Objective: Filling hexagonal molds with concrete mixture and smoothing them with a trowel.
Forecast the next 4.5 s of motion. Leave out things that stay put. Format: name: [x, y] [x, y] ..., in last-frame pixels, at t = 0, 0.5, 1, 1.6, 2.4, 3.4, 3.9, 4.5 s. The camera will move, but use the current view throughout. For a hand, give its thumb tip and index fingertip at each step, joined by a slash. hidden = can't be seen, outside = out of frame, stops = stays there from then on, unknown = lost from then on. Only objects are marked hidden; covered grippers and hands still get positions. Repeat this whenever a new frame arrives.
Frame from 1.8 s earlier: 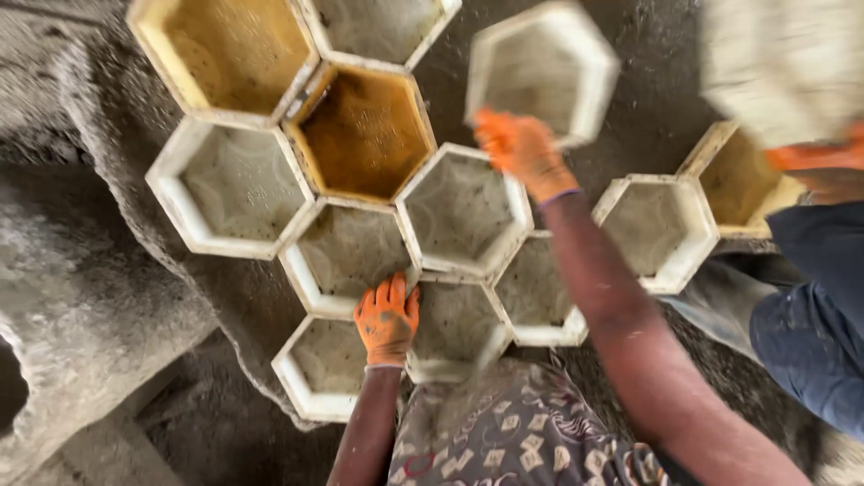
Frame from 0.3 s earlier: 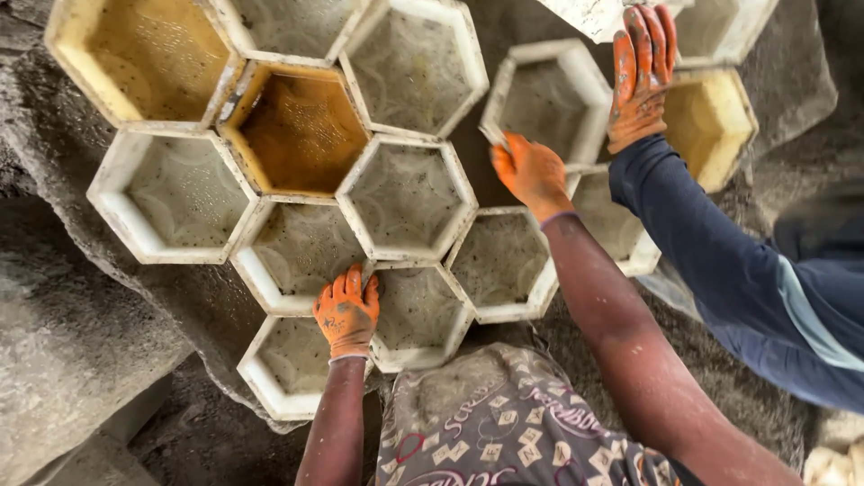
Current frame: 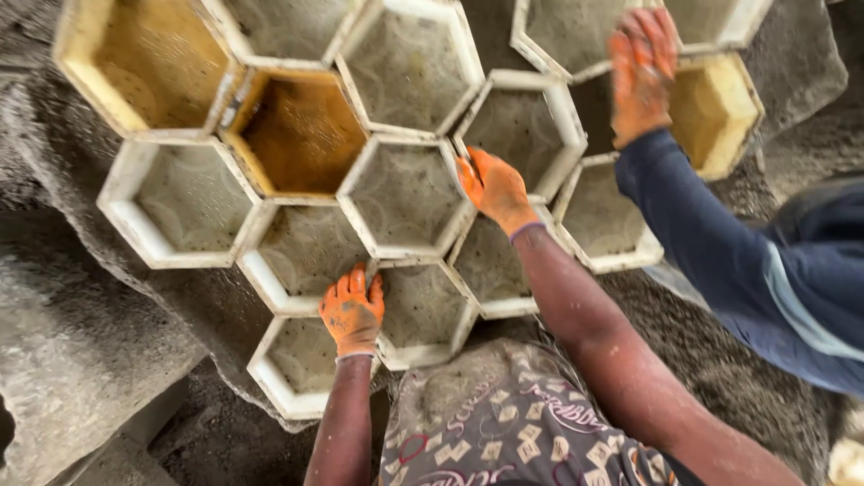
white hexagonal mold: [574, 20] [574, 20] [574, 20] [574, 20] [574, 20] outside outside outside
left hand: [379, 282]/[362, 269] [379, 276]/[361, 264] [380, 275]/[363, 262] [381, 272]/[364, 253] [387, 269]/[372, 262] [395, 281]/[376, 262] [399, 275]/[382, 256] [391, 278]/[373, 262]
right hand: [458, 165]/[461, 152] [541, 187]/[560, 164] [557, 177]/[558, 174] [469, 176]/[480, 153] [523, 134]/[526, 116] [577, 33]/[586, 2] outside outside

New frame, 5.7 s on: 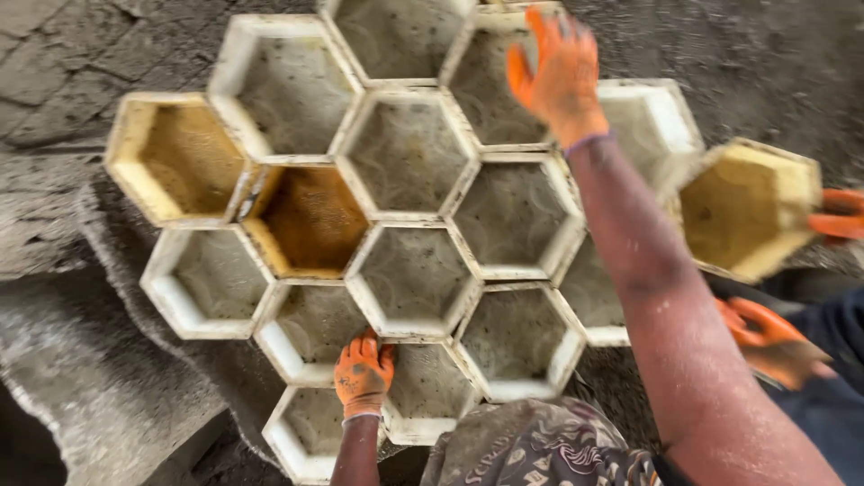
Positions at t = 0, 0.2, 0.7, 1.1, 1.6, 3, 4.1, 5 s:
left hand: [387, 348]/[372, 331] [387, 347]/[372, 337] [389, 345]/[373, 334] [381, 342]/[364, 324] [359, 337]/[341, 323] [369, 329]/[352, 313] [363, 300]/[347, 292] [363, 302]/[348, 288]
right hand: [515, 52]/[531, 16] outside outside outside [328, 122]/[315, 84] [537, 14]/outside [458, 304]/[463, 278] [475, 362]/[481, 337]

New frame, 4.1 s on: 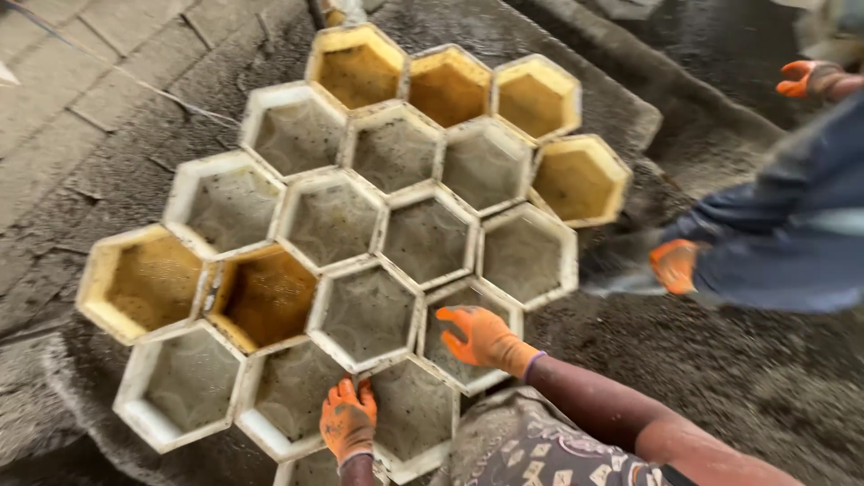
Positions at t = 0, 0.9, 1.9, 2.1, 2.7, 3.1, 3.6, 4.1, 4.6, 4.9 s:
yellow hexagonal mold: [579, 181] [579, 181] [601, 167] stops
white hexagonal mold: hidden hidden [720, 84] [720, 84] [720, 84] [679, 86] [663, 84] [662, 95] [656, 101] [643, 94]
right hand: [445, 337]/[440, 313] [484, 387]/[480, 364] [541, 192]/[543, 195] [546, 197]/[547, 198] [543, 208]/[552, 204] [606, 123]/[614, 117] [616, 131]/[612, 128] [606, 132]/[609, 136] [594, 135]/[600, 138] [595, 146]/[608, 128]

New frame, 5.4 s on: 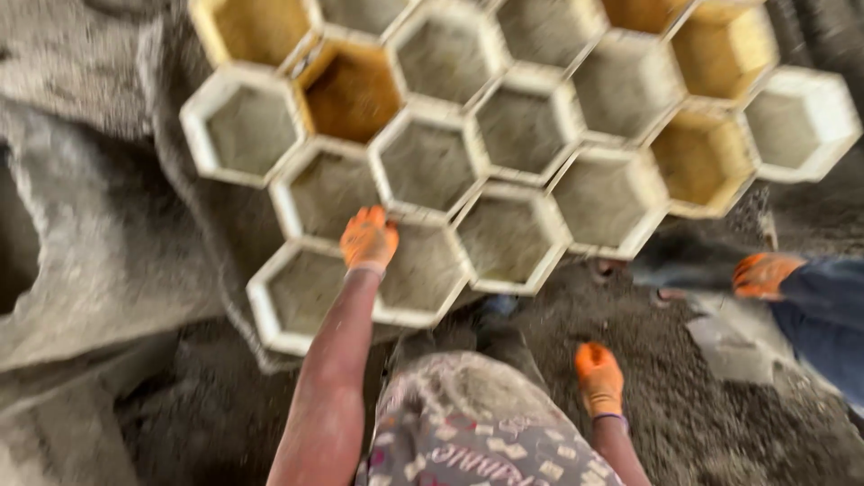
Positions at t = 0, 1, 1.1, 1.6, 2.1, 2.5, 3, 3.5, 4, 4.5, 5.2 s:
cement-coated cup with handle: hidden hidden hidden hidden hidden hidden outside outside outside [83, 451] [39, 407]
left hand: [392, 222]/[381, 216] [261, 453]/[259, 446] [244, 483]/[240, 477] outside outside outside outside outside outside outside outside
right hand: [581, 349]/[586, 347] [388, 353]/[386, 337] [352, 371]/[348, 355] [201, 457]/[190, 444] outside outside outside outside outside [81, 459]/[92, 439] [65, 427]/[72, 419]

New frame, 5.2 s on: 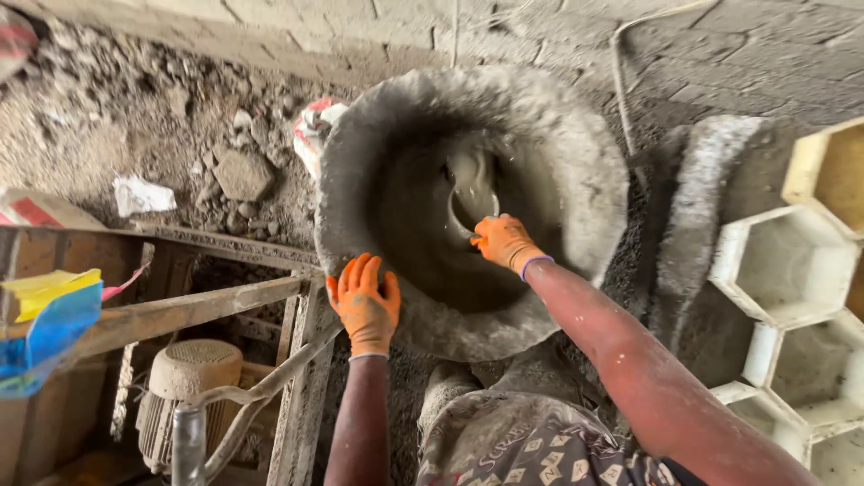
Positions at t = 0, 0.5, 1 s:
cement-coated cup with handle: [473, 205] [600, 213] [854, 282]
left hand: [388, 272]/[376, 259] [484, 252]/[472, 233] [636, 229]/[632, 191]
right hand: [479, 239]/[482, 237] [592, 269]/[612, 269] [817, 309]/[847, 331]

